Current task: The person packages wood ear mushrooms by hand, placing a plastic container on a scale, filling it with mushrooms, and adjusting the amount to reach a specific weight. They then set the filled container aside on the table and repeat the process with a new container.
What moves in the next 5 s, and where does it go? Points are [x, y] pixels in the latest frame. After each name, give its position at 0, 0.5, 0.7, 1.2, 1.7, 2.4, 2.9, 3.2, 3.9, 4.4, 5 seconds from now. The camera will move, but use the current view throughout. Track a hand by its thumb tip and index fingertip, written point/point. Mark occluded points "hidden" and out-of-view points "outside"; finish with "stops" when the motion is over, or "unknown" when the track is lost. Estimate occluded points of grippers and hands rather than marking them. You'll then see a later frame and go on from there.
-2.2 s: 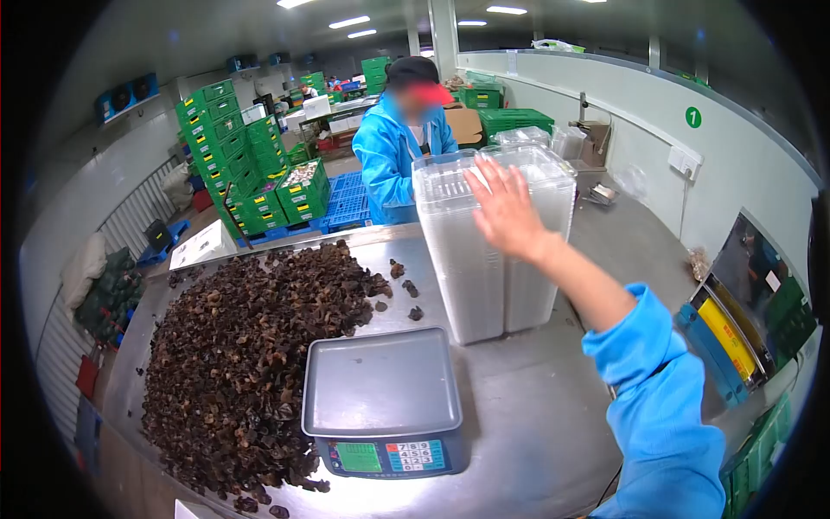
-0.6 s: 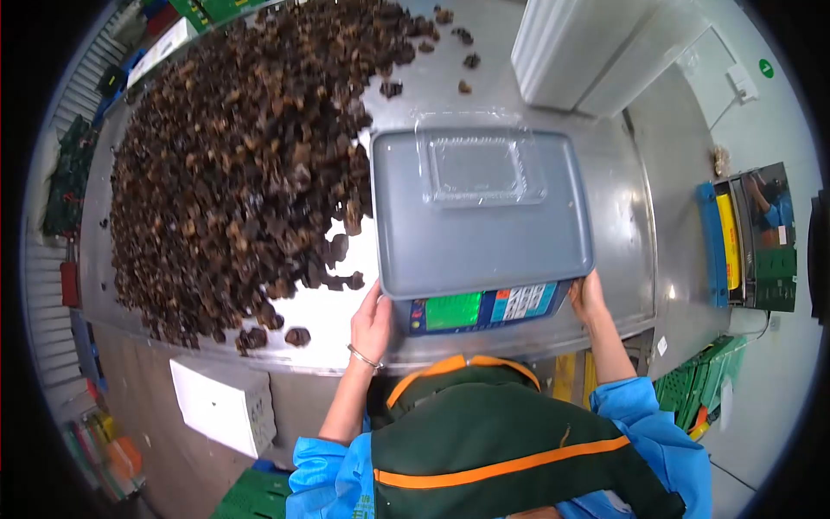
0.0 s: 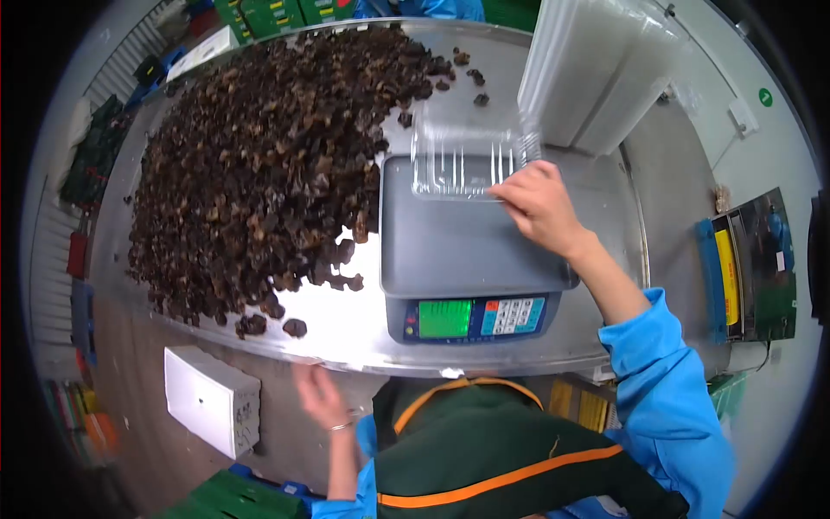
clear plastic clamshell container: [473, 156] [496, 217] [496, 217] [496, 217] [496, 217] [491, 221] [489, 217] [483, 220] stops
handful of wood ear mushrooms: hidden hidden hidden hidden hidden hidden hidden hidden [279, 233] [457, 211] [456, 216]
left hand: [324, 373]/[315, 363] [276, 394]/[283, 401] [254, 383]/[256, 397] [279, 347]/[267, 347] [361, 339]/[347, 326] [303, 258]/[261, 230] [305, 297]/[296, 270] [279, 298]/[256, 278] [279, 261]/[253, 226] [448, 237]/[448, 175] [306, 290]/[294, 280]
right hand: [506, 206]/[496, 197] [538, 306]/[542, 272] [568, 334]/[588, 315] [523, 337]/[563, 310] [543, 326]/[570, 298] [495, 278]/[489, 264] [404, 232]/[424, 208] [312, 273]/[321, 235] [258, 228]/[280, 200] [487, 199]/[479, 195] [554, 306]/[543, 319]

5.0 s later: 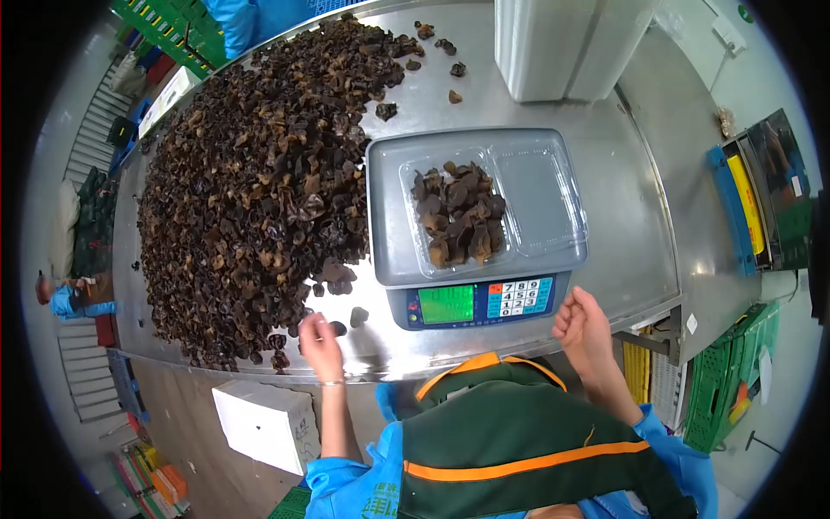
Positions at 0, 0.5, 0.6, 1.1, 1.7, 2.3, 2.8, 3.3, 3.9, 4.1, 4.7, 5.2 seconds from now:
stack of clear plastic containers: [571, 47] [571, 47] [571, 47] [571, 47] [571, 47] [571, 47] [571, 47] [571, 47] [567, 3] outside [523, 1] outside
clear plastic clamshell container: [486, 210] [486, 210] [486, 210] [487, 196] [480, 193] [480, 194] [463, 228] [595, 216] [631, 143] stops
handful of wood ear mushrooms: [458, 213] [458, 213] [458, 213] [471, 219] [473, 222] [473, 222] [467, 226] [599, 215] [633, 142] stops
left hand: [327, 317]/[313, 310] [327, 322]/[315, 311] [328, 297]/[306, 281] [413, 231]/[406, 210] [342, 337]/[338, 330] [417, 213]/[406, 196] [408, 249]/[407, 239] [587, 237]/[590, 214] outside outside outside outside
right hand: [579, 287]/[570, 302] [519, 289]/[509, 278] [509, 285]/[503, 271] [525, 236]/[533, 226] [619, 218]/[609, 218] [544, 150]/[560, 148] [529, 271]/[530, 255] [660, 228]/[642, 209] [618, 78]/[634, 62] [601, 69]/[606, 49] [600, 48]/[586, 47] [575, 76]/[582, 70]

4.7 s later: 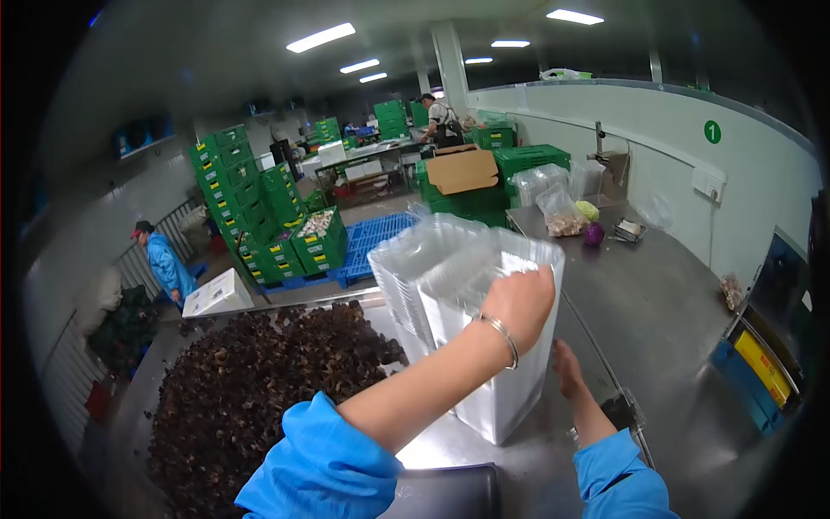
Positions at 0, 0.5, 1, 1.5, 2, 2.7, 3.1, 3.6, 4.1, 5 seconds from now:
stack of clear plastic containers: [473, 324] [462, 318] [416, 324] [380, 449] stops
clear plastic clamshell container: hidden hidden [408, 234] [449, 463] [398, 508] [395, 509] [395, 509] [395, 509] [393, 515] [398, 509]
left hand: [544, 305]/[522, 287] [450, 282]/[441, 273] [373, 295]/[351, 272] outside outside outside/[246, 506] outside outside outside outside
right hand: [561, 344]/[552, 341] [531, 388]/[546, 371] [477, 397]/[496, 373] outside/[484, 484] outside/[387, 496] [247, 512]/[260, 502] outside/[413, 513] outside outside outside

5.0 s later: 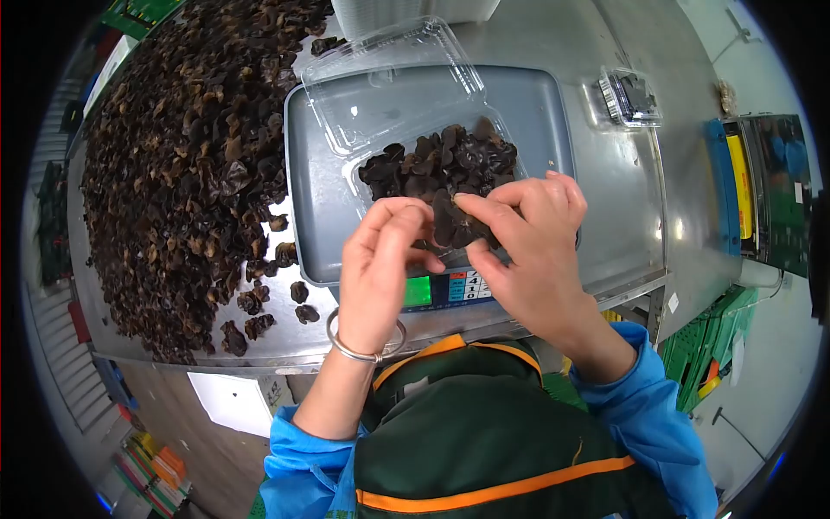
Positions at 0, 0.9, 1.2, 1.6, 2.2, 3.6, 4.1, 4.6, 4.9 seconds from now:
left hand: [437, 224]/[431, 214] [458, 243]/[440, 220] [438, 244]/[425, 208] [270, 300]/[252, 291] [265, 302]/[266, 291] [277, 292]/[268, 282] [340, 242]/[310, 196] [286, 295]/[279, 288] [251, 297]/[231, 277]
right hand: [478, 243]/[465, 205] [481, 256]/[469, 219] [479, 255]/[469, 208] [617, 212]/[633, 181] [540, 219]/[537, 191] [519, 223]/[523, 182] [518, 116]/[532, 94] [559, 104]/[555, 92] [505, 89]/[513, 85]

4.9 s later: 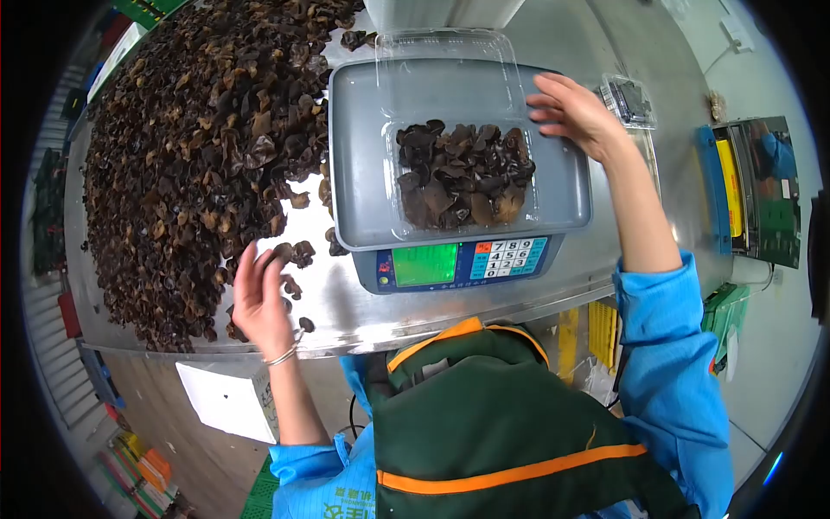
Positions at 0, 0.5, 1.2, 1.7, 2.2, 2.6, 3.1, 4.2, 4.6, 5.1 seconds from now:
stack of clear plastic containers: [441, 14] [441, 14] outside outside outside stops
clear plastic clamshell container: [454, 140] [462, 184] [648, 178] [638, 131] stops
clear plastic clamshell container: hidden hidden hidden hidden [501, 138] [476, 129] [479, 121] stops
handful of wood ear mushrooms: [464, 175] [463, 183] [651, 177] [641, 130] stops
left hand: [278, 263]/[257, 242] [389, 229]/[385, 222] unknown
right hand: [534, 81]/[535, 81] [533, 216]/[533, 202] [633, 207]/[656, 186] [628, 147]/[642, 130] [559, 134]/[556, 112] [475, 125]/[477, 86] [235, 212]/[235, 202] [201, 278]/[188, 270] [229, 267]/[225, 258] [198, 238]/[226, 237]

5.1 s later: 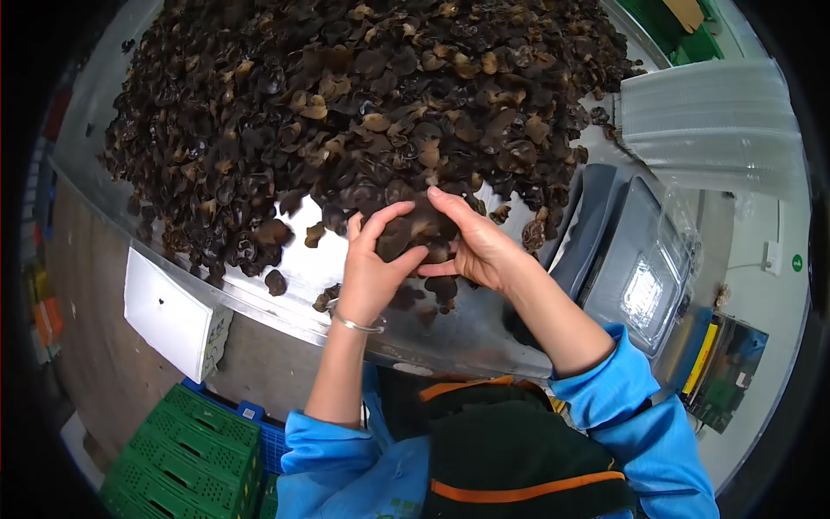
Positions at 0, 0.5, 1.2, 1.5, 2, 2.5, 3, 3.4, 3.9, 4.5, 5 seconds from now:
clear plastic clamshell container: [655, 266] [655, 266] [655, 266] [655, 266] [655, 266] [655, 266] [655, 266] [655, 266] [628, 303] [654, 348] [665, 333]
handful of wood ear mushrooms: [418, 234] [676, 297] [647, 300] [647, 300] [647, 300] [649, 298] [652, 300] [652, 300] [642, 310] [659, 348] [671, 333]
left hand: [427, 255]/[410, 207] [683, 342]/[708, 324] [569, 282]/[563, 257] [461, 321]/[460, 300] [459, 308]/[461, 260] [648, 258]/[655, 248] [655, 274]/[657, 222] [668, 301]/[657, 242] [634, 316]/[622, 296] [751, 283]/[770, 272] unknown
right hand: [434, 191]/[427, 203] [714, 311]/[699, 288] [700, 344]/[696, 336] [718, 317]/[713, 304] [688, 264]/[689, 249] [656, 332]/[681, 306] [713, 330]/[711, 323] [710, 294]/[696, 279] [668, 348]/[657, 338] [668, 382]/[668, 372] [661, 341]/[673, 335]

